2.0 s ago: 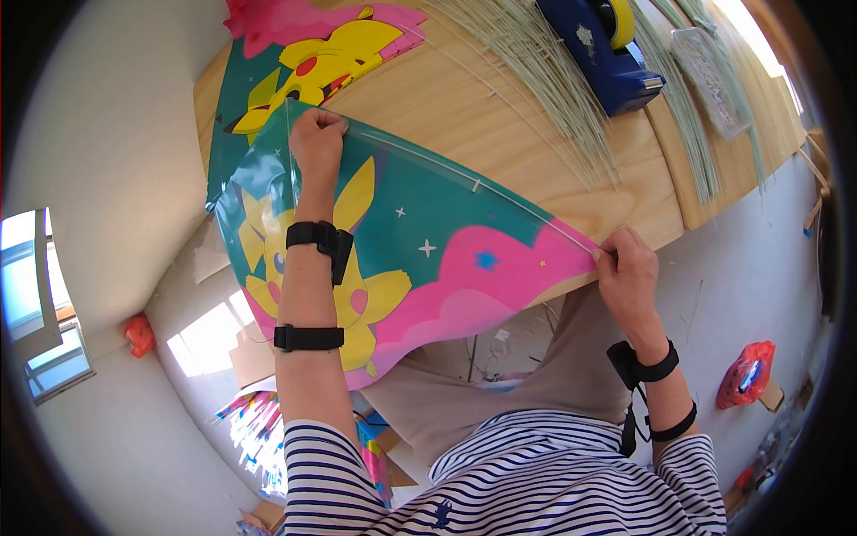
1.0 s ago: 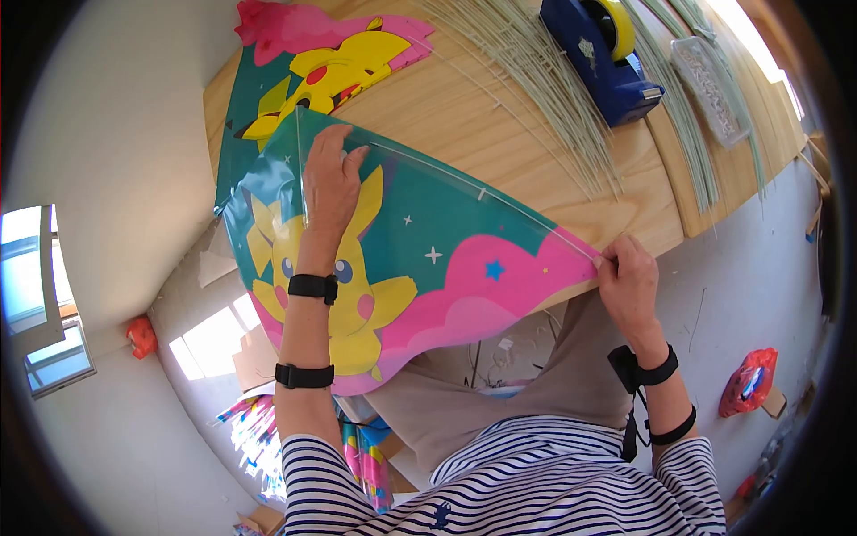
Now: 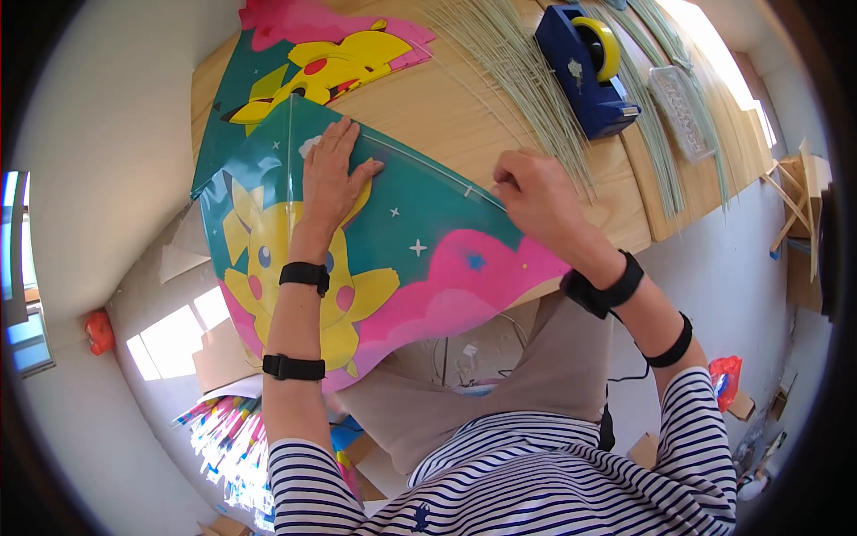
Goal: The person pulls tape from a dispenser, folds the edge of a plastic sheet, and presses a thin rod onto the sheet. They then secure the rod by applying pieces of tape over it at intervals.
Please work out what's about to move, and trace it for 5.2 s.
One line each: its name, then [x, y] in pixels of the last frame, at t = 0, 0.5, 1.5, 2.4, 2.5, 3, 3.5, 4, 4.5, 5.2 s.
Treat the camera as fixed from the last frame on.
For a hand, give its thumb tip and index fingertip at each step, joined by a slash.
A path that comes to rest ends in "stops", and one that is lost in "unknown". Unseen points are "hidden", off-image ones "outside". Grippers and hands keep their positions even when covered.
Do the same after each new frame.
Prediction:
piece of clear tape: hidden hidden hidden hidden hidden [625, 94] [637, 112] [632, 131] [631, 135] [474, 183]
left hand: [375, 164]/[355, 127] [374, 168]/[354, 127] [412, 185]/[401, 145] [429, 211]/[416, 167] [440, 237]/[433, 194] [483, 325]/[480, 294] [475, 326]/[473, 302] [495, 330]/[492, 309] [501, 332]/[499, 310] [489, 291]/[473, 272]
right hand: [503, 184]/[505, 182] [378, 138]/[380, 130] [481, 186]/[478, 182] [597, 264]/[598, 259] [585, 266]/[587, 262] [626, 92]/[629, 101] [646, 123]/[635, 124] [645, 130]/[637, 129] [628, 137]/[626, 139] [479, 183]/[481, 183]

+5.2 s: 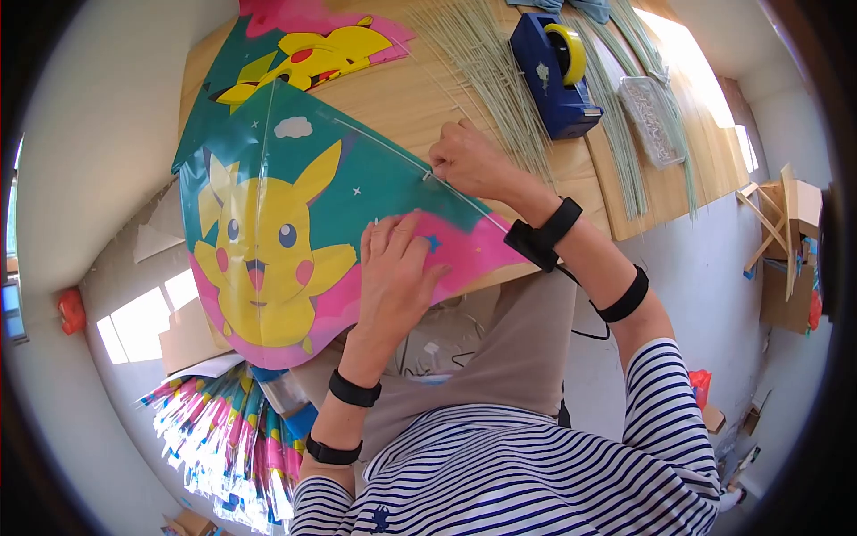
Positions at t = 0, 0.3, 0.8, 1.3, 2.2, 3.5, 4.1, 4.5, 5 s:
piece of clear tape: hidden hidden hidden hidden hidden [586, 95] [602, 123] [589, 125] [583, 125]
left hand: [441, 270]/[426, 249] [448, 252]/[430, 235] [451, 244]/[432, 223] [453, 248]/[434, 213] [452, 249]/[436, 208] [450, 299]/[442, 276] [450, 310]/[446, 287] [455, 313]/[452, 291] [443, 309]/[438, 286]
right hand: [440, 170]/[442, 170] [440, 169]/[439, 174] [438, 172]/[439, 170] [444, 152]/[451, 146] [440, 172]/[441, 174] [593, 89]/[594, 100] [611, 131]/[602, 130] [603, 128]/[598, 129] [584, 129]/[580, 134]

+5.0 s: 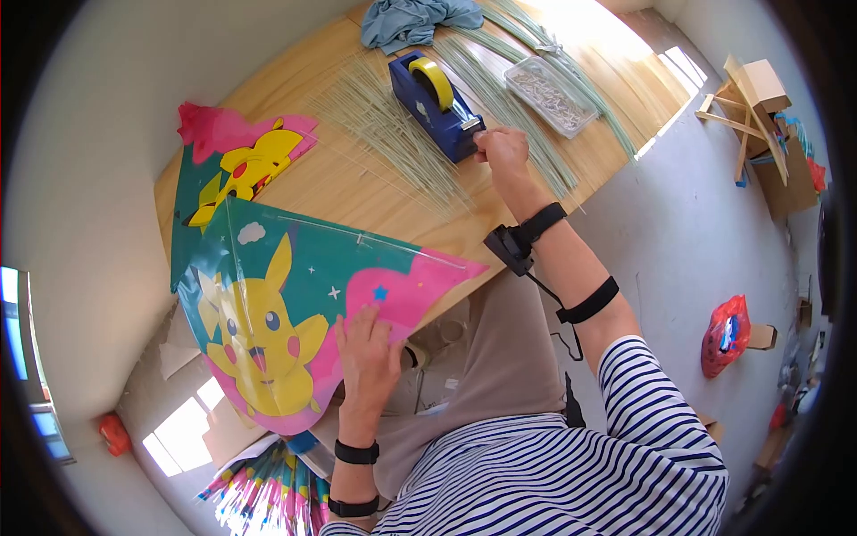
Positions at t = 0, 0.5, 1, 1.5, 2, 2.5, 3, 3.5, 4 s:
piece of clear tape: [477, 135] [361, 229] [349, 235] [346, 234] [347, 233] hidden hidden hidden hidden
left hand: [401, 343]/[389, 325] [360, 306]/[341, 292] [366, 289]/[344, 270] [375, 285]/[351, 267] [380, 283]/[353, 261] [380, 283]/[353, 261] [380, 283]/[353, 256] [377, 286]/[354, 264] [327, 385]/[289, 361]
right hand: [479, 139]/[477, 144] [359, 221]/[363, 218] [351, 228]/[355, 225] [351, 228]/[354, 225] [346, 230]/[358, 231] [350, 228]/[351, 227] [351, 231]/[353, 227] [351, 226]/[355, 224] [398, 261]/[398, 235]

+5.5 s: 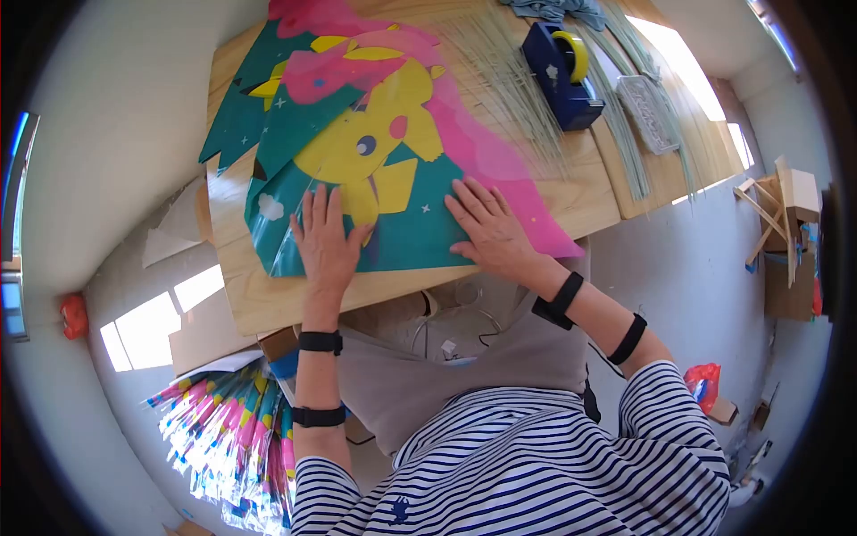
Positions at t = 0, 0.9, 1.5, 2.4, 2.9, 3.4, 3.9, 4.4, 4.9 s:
teal and pink Pikachu plastic kite sheet: [371, 161] [346, 173] stops
thin pale rod: hidden hidden hidden hidden [507, 99] [479, 124] [407, 256] [413, 239] [436, 253]
left hand: [361, 225]/[334, 191] [328, 263]/[297, 231] [339, 272]/[308, 243] [347, 282]/[331, 258] [361, 285]/[349, 265] [366, 283]/[355, 265] [401, 257]/[402, 253] [416, 239]/[417, 236] [423, 257]/[426, 255]
right hand: [455, 245]/[452, 201] [463, 238]/[456, 194] [467, 235]/[460, 193] [539, 115]/[544, 118] [518, 135]/[515, 129] [507, 150]/[511, 150] [467, 254]/[468, 250] [483, 233]/[479, 226] [499, 275]/[496, 248]

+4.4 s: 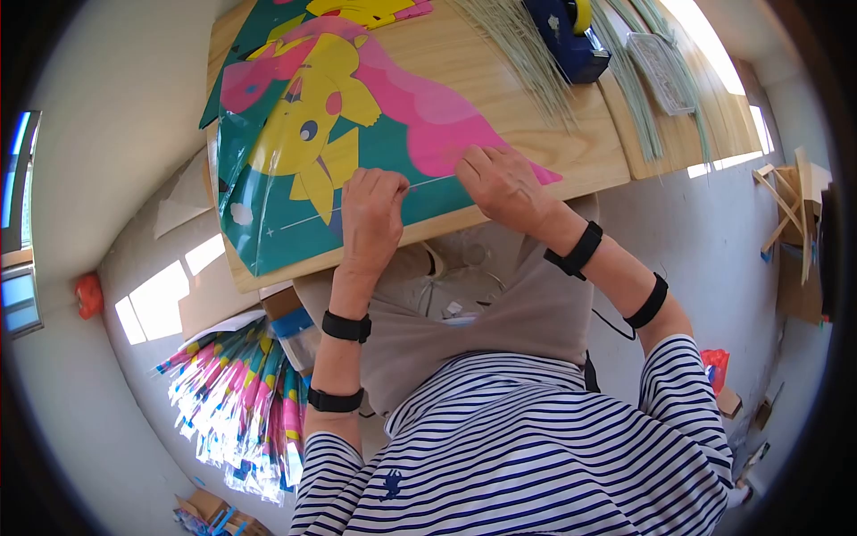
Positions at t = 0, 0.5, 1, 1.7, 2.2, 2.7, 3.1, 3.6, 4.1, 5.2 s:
thin pale rod: [398, 189] [425, 205] [441, 208] [433, 208] [431, 207] stops
left hand: [401, 189]/[402, 186] [412, 210]/[415, 207] [423, 214]/[430, 211] [420, 215]/[421, 212] [416, 215]/[417, 211] [427, 211]/[430, 206] [419, 214]/[423, 207] [412, 215]/[414, 214] [415, 212]/[416, 209] [399, 218]/[406, 206]
right hand: [473, 183]/[468, 176] [493, 230]/[489, 202] [494, 233]/[494, 202] [492, 227]/[492, 194] [490, 231]/[491, 192] [492, 227]/[491, 193] [495, 226]/[492, 193] [492, 227]/[491, 193] [492, 228]/[490, 193] [496, 222]/[490, 187]

